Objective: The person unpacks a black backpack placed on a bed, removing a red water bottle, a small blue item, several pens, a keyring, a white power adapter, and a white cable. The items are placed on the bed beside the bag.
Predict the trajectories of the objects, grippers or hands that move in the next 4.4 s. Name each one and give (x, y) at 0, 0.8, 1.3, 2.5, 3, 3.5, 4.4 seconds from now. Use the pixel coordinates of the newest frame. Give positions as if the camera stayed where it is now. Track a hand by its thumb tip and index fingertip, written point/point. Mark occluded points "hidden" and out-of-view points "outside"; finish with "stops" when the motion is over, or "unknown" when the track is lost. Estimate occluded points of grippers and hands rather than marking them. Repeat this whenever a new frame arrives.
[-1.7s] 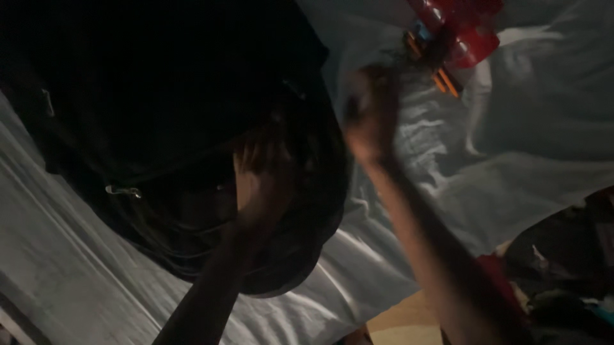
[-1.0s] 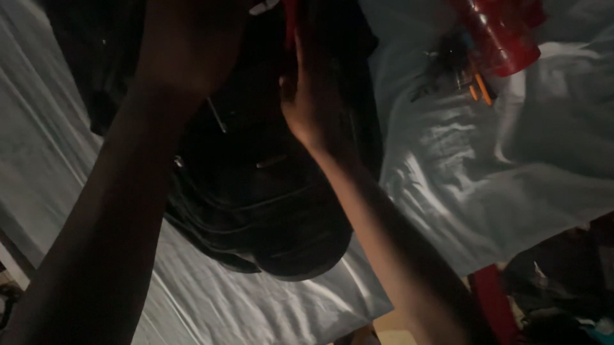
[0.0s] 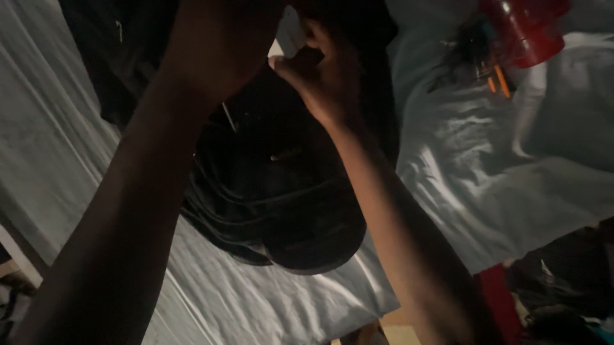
black backpack: (245, 101) (254, 101) (257, 88) stops
white power adapter: (289, 35) (344, 84) (379, 153) (420, 76) (426, 77) (432, 87) (443, 61)
red tail comb: hidden (315, 121) (422, 44) (455, 49) (469, 48) (468, 59) (503, 26)
left hand: (270, 5)/(278, 10) (329, 104)/(364, 48) (394, 106)/(406, 115) (407, 47)/(438, 54) (419, 52)/(443, 41) (441, 89)/(456, 83) (422, 103)/(428, 105)
right hand: (274, 64)/(291, 23) (343, 114)/(336, 80) (409, 90)/(423, 66) (409, 93)/(438, 63) (429, 104)/(466, 55) (437, 104)/(446, 83) (496, 46)/(513, 8)

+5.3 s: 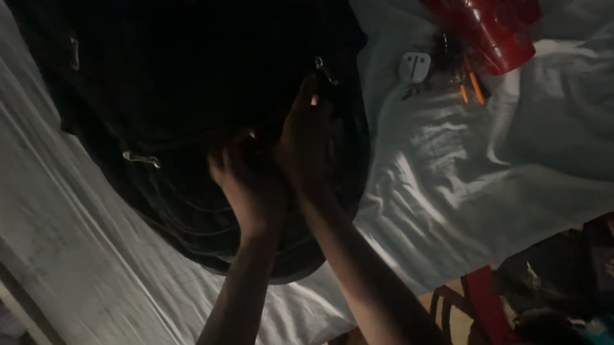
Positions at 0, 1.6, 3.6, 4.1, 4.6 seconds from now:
black backpack: (211, 110) (211, 110) hidden (206, 89) (231, 83)
black smartphone: (269, 142) (425, 102) (425, 116) stops
left hand: (260, 140)/(251, 132) (331, 139)/(306, 102) unknown
right hand: (267, 122)/(315, 79) (370, 108)/(376, 81) unknown

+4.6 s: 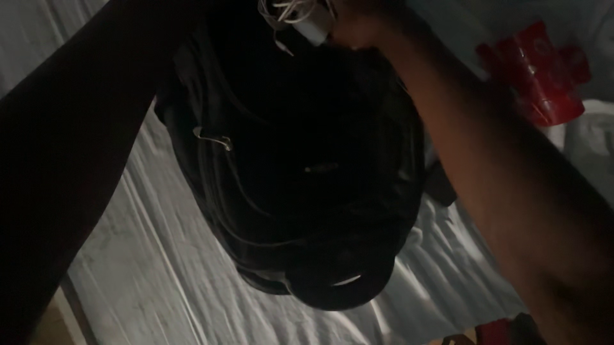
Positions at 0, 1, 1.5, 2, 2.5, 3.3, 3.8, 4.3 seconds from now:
black backpack: (293, 115) (288, 114) (284, 147) stops
coiled white earphone cable: (283, 14) (309, 89) (271, 177) hidden hidden hidden hidden hidden
white charger with cord: (315, 24) (329, 81) (349, 177) stops
left hand: (249, 33)/(257, 18) (244, 78)/(247, 67) (282, 163)/(285, 158) unknown
right hand: (329, 40)/(322, 2) (323, 105)/(331, 99) (345, 152)/(358, 136) outside unknown

